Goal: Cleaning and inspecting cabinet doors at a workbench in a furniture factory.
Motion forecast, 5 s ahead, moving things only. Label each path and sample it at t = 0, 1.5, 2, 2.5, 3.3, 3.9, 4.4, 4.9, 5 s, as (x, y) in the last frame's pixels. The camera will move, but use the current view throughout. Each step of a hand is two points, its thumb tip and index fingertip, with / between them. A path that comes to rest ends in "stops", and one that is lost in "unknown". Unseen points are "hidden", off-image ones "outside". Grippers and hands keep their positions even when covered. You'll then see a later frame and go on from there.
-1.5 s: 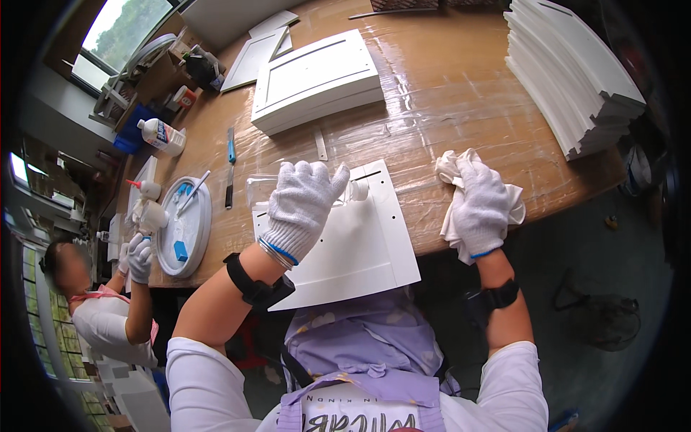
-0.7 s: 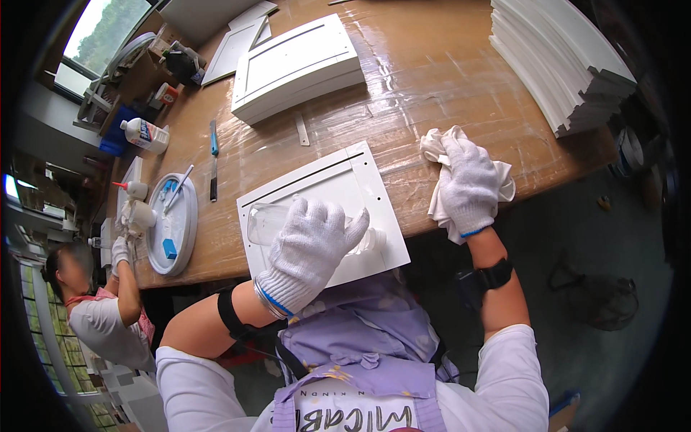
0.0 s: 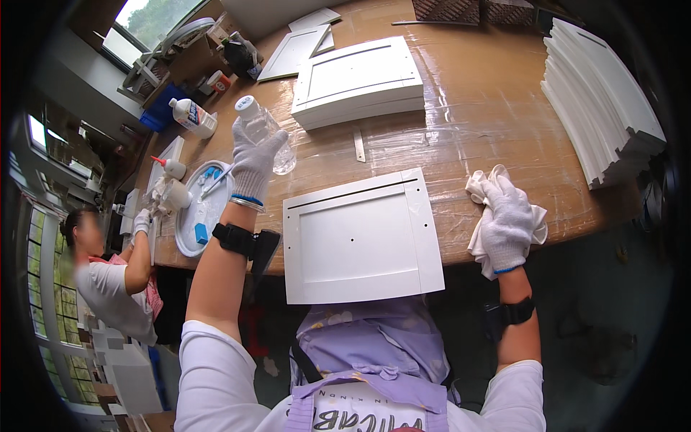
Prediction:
white cloth rag: (501, 216) (440, 229) (433, 204) (370, 213) (345, 205) (337, 211) (346, 243) (317, 239) (304, 211)
white cabinet door: (358, 238) (357, 243) (362, 241) (358, 238) (361, 231) (376, 225) (353, 232) (375, 228) (372, 230)
left hand: (282, 134)/(252, 113) (379, 290)/(386, 263) (387, 289)/(392, 260) (395, 288)/(397, 262) (407, 280)/(403, 257) (421, 287)/(425, 257) (403, 285)/(397, 258) (417, 298)/(419, 288) (416, 293)/(418, 277)
right hand: (491, 204)/(486, 180) (429, 206)/(428, 194) (421, 184)/(419, 177) (354, 196)/(354, 195) (334, 206)/(335, 198) (331, 217)/(337, 213) (329, 264)/(329, 259) (307, 253)/(305, 247) (298, 214)/(298, 207)

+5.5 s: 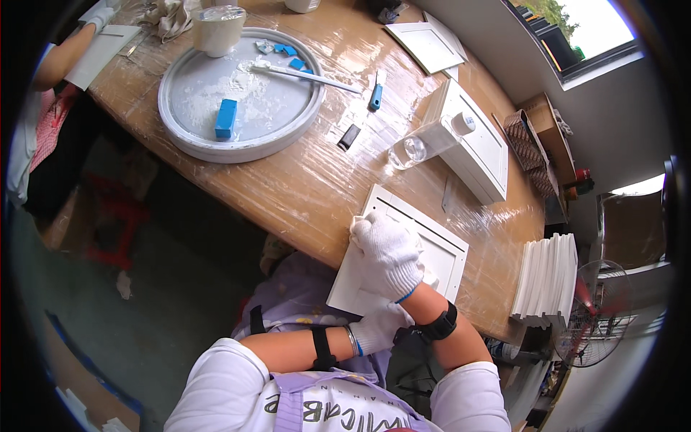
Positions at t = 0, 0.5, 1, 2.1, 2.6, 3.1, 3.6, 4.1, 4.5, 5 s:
white cloth rag: (387, 248) (390, 249) (421, 238) (405, 251) (435, 279) (376, 292) (376, 311) (374, 297) (375, 299) (386, 312)
white cabinet door: (399, 257) (395, 255) (393, 259) (385, 261) (392, 258) (396, 264) (401, 264) stops
left hand: (408, 332)/(413, 324) (408, 325)/(410, 316) (414, 321)/(416, 310) (400, 321)/(404, 309) (402, 319)/(419, 306) (378, 227)/(387, 200) stops
right hand: (357, 236)/(362, 234) (351, 241)/(356, 236) (410, 202)/(412, 200) (405, 206)/(409, 203) (457, 253)/(458, 245) (370, 283)/(373, 264) (357, 318)/(357, 300) (353, 312)/(356, 287) (353, 308)/(356, 288) (364, 322)/(365, 305)

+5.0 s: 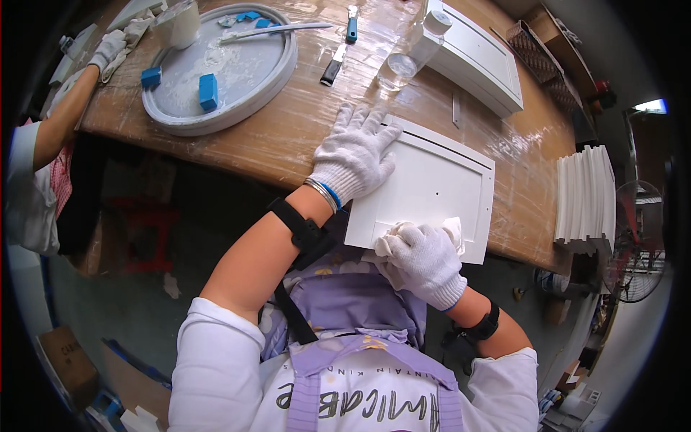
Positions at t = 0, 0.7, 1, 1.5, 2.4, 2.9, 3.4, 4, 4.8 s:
white cloth rag: (410, 244) (418, 239) (438, 241) (405, 229) (510, 257) (405, 196) (465, 202) (487, 244) (537, 224)
left hand: (390, 154)/(394, 124) (381, 154)/(387, 123) (382, 153)/(389, 123) (376, 151)/(384, 120) (371, 149)/(377, 122) (361, 139)/(372, 118) (323, 180)/(327, 176) (309, 193)/(343, 211) (373, 241)/(381, 226)
right hand: (389, 259)/(386, 239) (398, 240)/(403, 228) (411, 236)/(417, 226) (369, 228)/(375, 218) (520, 225)/(516, 219) (394, 184)/(406, 146) (472, 167)/(482, 151) (484, 250)/(486, 233) (496, 252)/(482, 240)

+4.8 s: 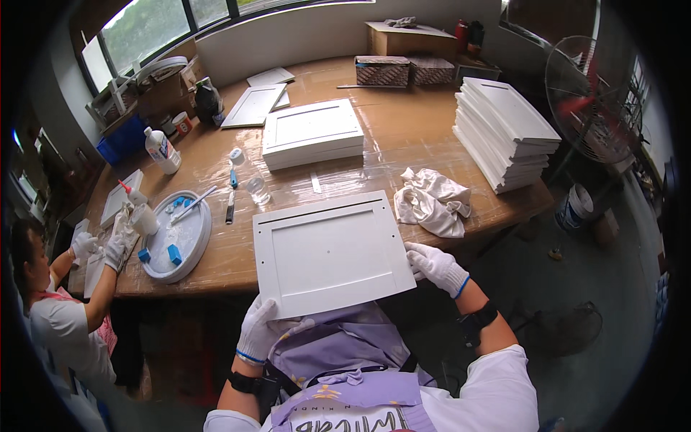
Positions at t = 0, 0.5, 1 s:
white cabinet door: (329, 253) (467, 139) (502, 109)
left hand: (270, 298)/(284, 289) (303, 273)/(320, 264) (282, 282)/(293, 267)
right hand: (409, 254)/(403, 253) (531, 177)/(516, 167) (529, 121)/(540, 132)

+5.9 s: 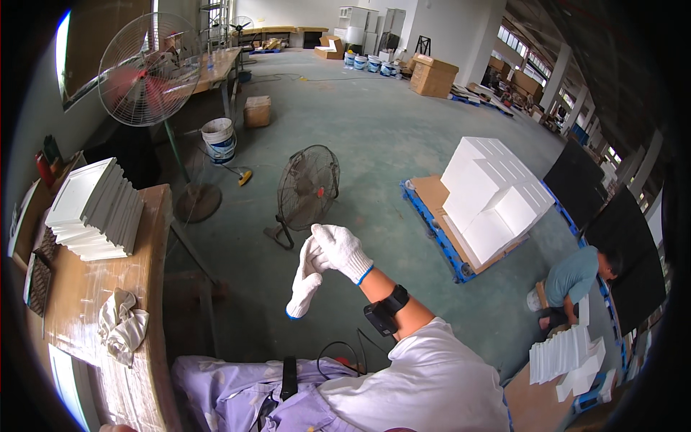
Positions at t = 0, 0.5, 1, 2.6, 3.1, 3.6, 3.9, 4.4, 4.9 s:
right hand: (314, 226)/(311, 241) (313, 226)/(311, 242) (308, 223)/(303, 239) (213, 305)/(206, 297) (205, 304)/(202, 317) (184, 345)/(183, 333) (182, 366)/(184, 364) outside outside

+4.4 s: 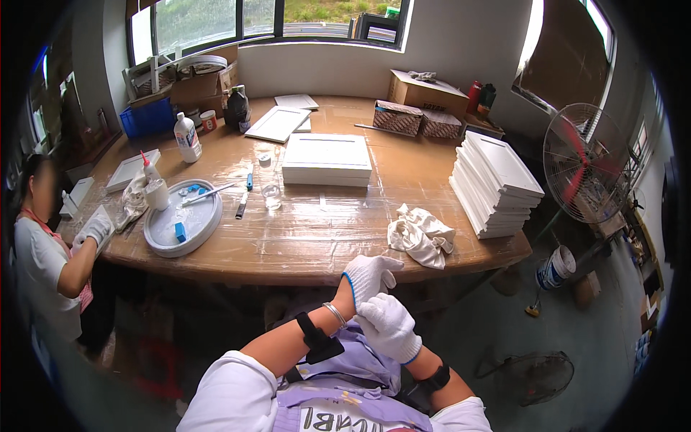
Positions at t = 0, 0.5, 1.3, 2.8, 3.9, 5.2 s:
white cloth rag: (421, 235) (421, 235) (421, 235) (425, 229) (394, 230) (388, 219)
white cabinet door: (326, 151) (326, 151) (329, 154) (320, 265) (318, 256) (322, 253)
thin metal scraper blade: hidden (323, 201) (323, 201) (323, 201) (323, 201) (295, 287)
left hand: (389, 271)/(398, 270) (336, 229)/(374, 229) (274, 254)/(268, 260) (263, 285)/(276, 290) (267, 278)/(285, 279) (296, 258)/(290, 238)
right hand: (357, 317)/(361, 313) (330, 322)/(326, 316) (344, 176)/(341, 162) (409, 232)/(413, 218) (390, 233)/(385, 220) (316, 295)/(303, 290)

